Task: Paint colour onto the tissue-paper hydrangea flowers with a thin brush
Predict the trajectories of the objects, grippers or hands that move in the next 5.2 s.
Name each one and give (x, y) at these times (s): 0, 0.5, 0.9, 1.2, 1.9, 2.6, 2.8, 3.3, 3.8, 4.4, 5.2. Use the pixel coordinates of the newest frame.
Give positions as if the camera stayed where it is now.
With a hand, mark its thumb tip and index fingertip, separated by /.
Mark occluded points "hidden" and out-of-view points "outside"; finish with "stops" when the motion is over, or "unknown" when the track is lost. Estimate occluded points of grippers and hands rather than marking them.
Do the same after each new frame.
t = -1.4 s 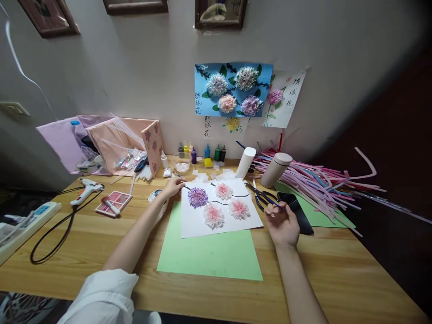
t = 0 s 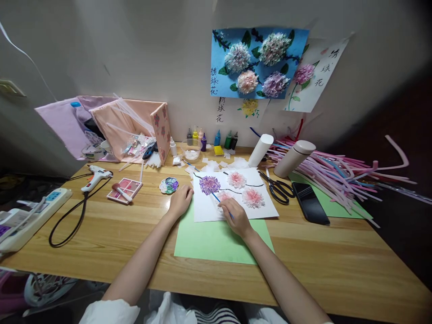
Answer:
thin blue paintbrush: (222, 204) (224, 204) (234, 198) (235, 196) (239, 203) (218, 208) (219, 208) (221, 207) (243, 196) (238, 194) (243, 194)
small round paint palette: (169, 185) (169, 185) (169, 185) (169, 185) (169, 187) (196, 192) stops
left hand: (192, 190)/(192, 195) (192, 190)/(192, 195) (192, 190)/(193, 195) (193, 190)/(193, 195) (162, 186)/(159, 192) (191, 186)/(187, 189) (192, 186)/(188, 190) stops
right hand: (224, 208)/(218, 208) (227, 206)/(220, 209) (240, 196)/(233, 203) (240, 193)/(233, 200) (247, 200)/(236, 205) (221, 211)/(213, 209) (221, 211)/(214, 210) (224, 208)/(216, 209) (250, 192)/(240, 195) (243, 189)/(235, 194) (247, 189)/(237, 194)

